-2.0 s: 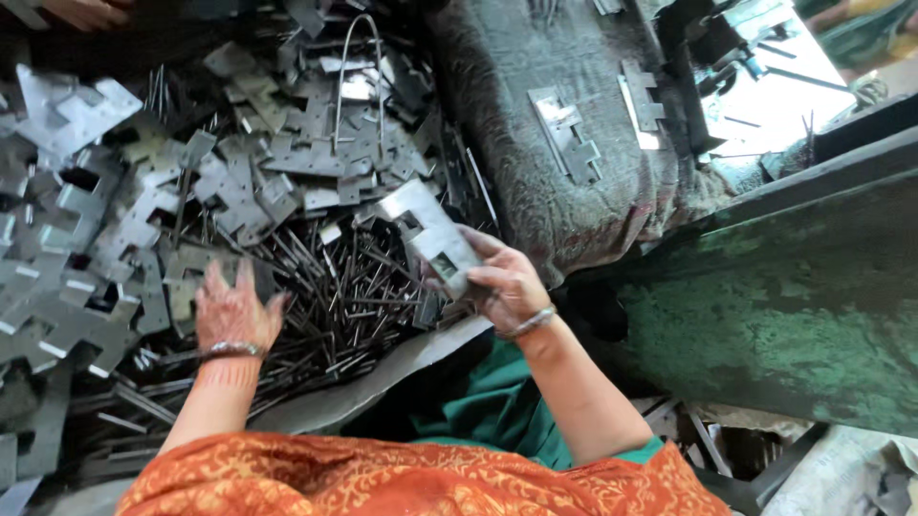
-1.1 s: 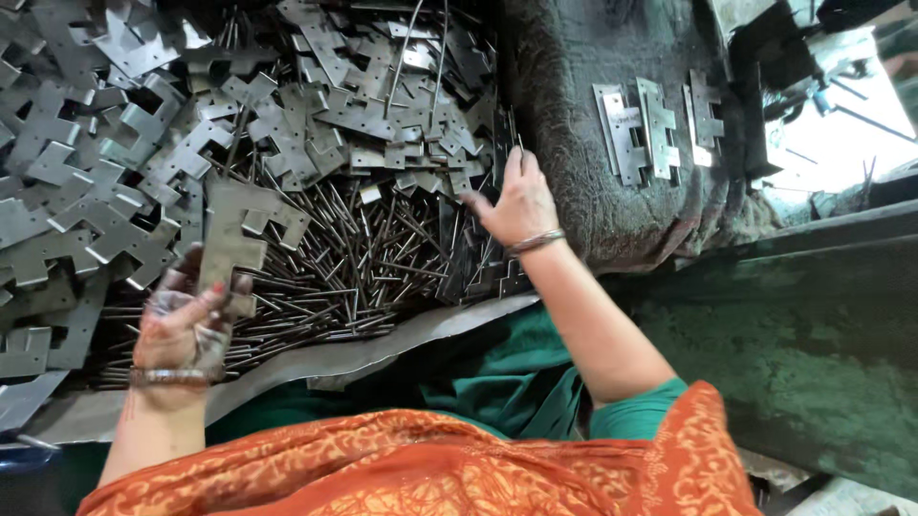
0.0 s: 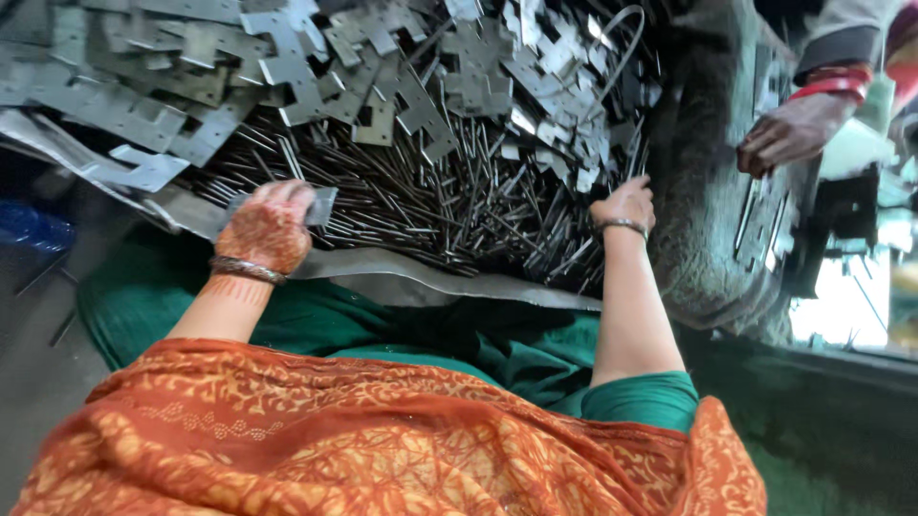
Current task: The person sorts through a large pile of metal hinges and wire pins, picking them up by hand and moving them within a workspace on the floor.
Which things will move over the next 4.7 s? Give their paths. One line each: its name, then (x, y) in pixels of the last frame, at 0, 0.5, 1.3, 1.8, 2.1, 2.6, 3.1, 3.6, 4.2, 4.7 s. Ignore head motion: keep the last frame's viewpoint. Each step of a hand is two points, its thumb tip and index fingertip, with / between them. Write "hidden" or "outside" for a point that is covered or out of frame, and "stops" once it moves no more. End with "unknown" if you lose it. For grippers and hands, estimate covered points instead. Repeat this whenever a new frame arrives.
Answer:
notched metal hinge leaf: (284, 209) (290, 205) (389, 204) (355, 198) (311, 216) (294, 226) (354, 233) (384, 231) (415, 223) (354, 268)
U-shaped metal tongs: (610, 64) (610, 64) hidden hidden (616, 175) (514, 177) (441, 200) (471, 210) (470, 192) (423, 225)
left hand: (294, 220)/(305, 194) (303, 218)/(310, 201) (396, 213)/(397, 208) (368, 215)/(365, 198) (324, 232)/(330, 212) (320, 240)/(326, 213) (378, 212)/(390, 199) (400, 201)/(411, 205) (435, 180)/(434, 180) (381, 256)/(374, 237)
right hand: (599, 206)/(650, 176) (586, 143)/(609, 132) (486, 48)/(498, 31) (651, 66)/(658, 58) (726, 170)/(731, 168) (506, 216)/(506, 141) (451, 214)/(411, 163) (459, 231)/(441, 171) (461, 215)/(471, 168) (409, 251)/(409, 195)

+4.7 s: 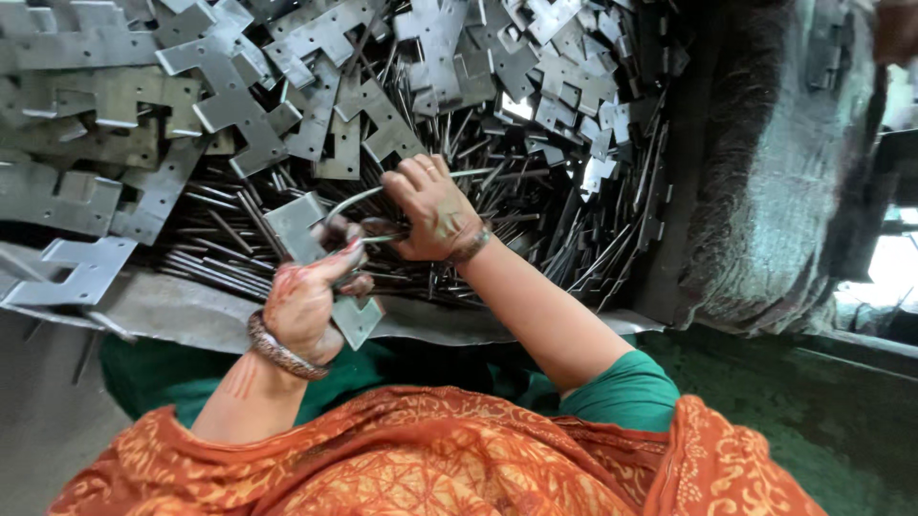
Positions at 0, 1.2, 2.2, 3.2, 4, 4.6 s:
notched metal hinge leaf: (324, 268) (357, 147) (289, 264) (258, 183) (229, 122) (242, 124)
U-shaped metal tongs: (402, 208) (423, 140) (339, 116) outside (468, 22) (454, 70)
left hand: (353, 252)/(343, 232) (383, 134)/(397, 129) (379, 312)/(344, 241) (296, 190)/(285, 164) (251, 144)/(243, 96) (273, 153)/(254, 102)
right hand: (390, 237)/(381, 178) (388, 162)/(428, 122) (319, 226)/(334, 136) (435, 69)/outside (509, 115)/(530, 10) (511, 121)/(497, 39)

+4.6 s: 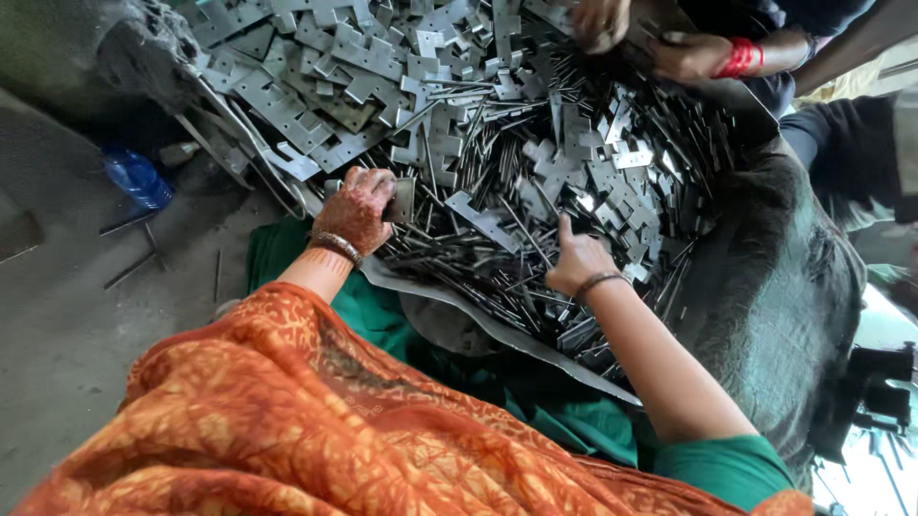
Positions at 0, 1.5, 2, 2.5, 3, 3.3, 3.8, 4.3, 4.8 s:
notched metal hinge leaf: (376, 198) (403, 203) (360, 193) (346, 195) (348, 198) (345, 191) (344, 189) (351, 191) (354, 187)
U-shaped metal tongs: (534, 222) (507, 106) (472, 150) (437, 193) (479, 186) (669, 276) (668, 284) (586, 335) (665, 318)
left hand: (384, 225)/(393, 188) (388, 223)/(402, 188) (366, 206)/(361, 154) (355, 197)/(366, 176) (354, 193)/(367, 186) stops
right hand: (564, 273)/(572, 214) (508, 170)/(516, 132) (368, 104)/(376, 37) (468, 246)/(466, 189) (488, 270)/(519, 214) (628, 291)/(664, 312) (645, 310)/(665, 315) (584, 385)/(614, 356) (631, 323)/(679, 335)

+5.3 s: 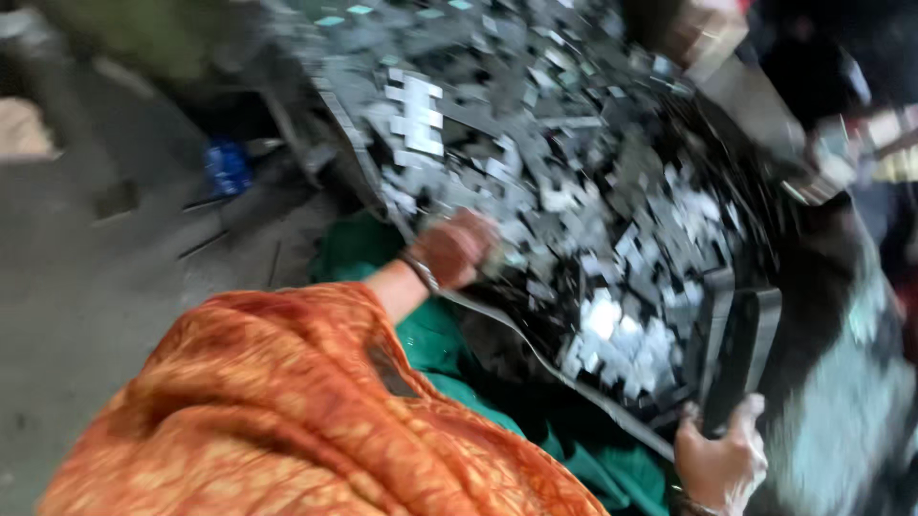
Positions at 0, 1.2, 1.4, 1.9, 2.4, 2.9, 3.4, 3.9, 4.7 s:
notched metal hinge leaf: (476, 247) (471, 245) (460, 238) (445, 238) (453, 216) (474, 281) (469, 285) (480, 315) (498, 303)
U-shaped metal tongs: (737, 351) outside outside hidden hidden hidden hidden hidden hidden
left hand: (472, 256)/(493, 236) (465, 252)/(481, 238) (460, 255)/(479, 236) (429, 257)/(455, 227) (470, 231)/(473, 217) (480, 286)/(481, 281) (492, 297)/(495, 289) (488, 315)/(494, 313) (491, 307)/(502, 307)
right hand: (693, 405)/(764, 396) (559, 23)/(556, 47) (554, 11)/(567, 10) (636, 367)/(652, 341) (570, 360)/(599, 324) (542, 329)/(575, 289) (600, 335)/(605, 325) (627, 373)/(652, 369) (619, 405)/(627, 386)

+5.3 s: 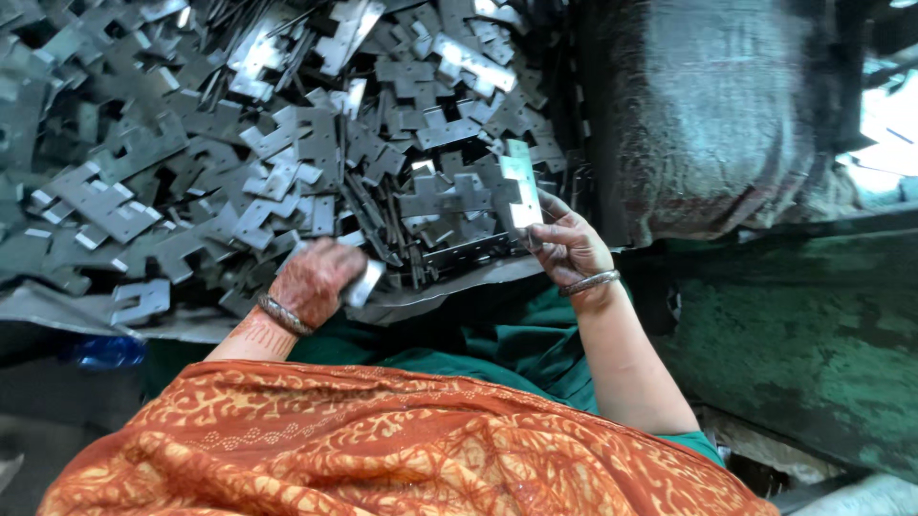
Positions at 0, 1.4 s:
notched metal hinge leaf: (351, 275) (660, 57)
notched metal hinge leaf: (519, 189) (677, 57)
left hand: (351, 279)/(353, 266) (259, 238)/(209, 239)
right hand: (531, 232)/(522, 191) (485, 164)/(479, 113)

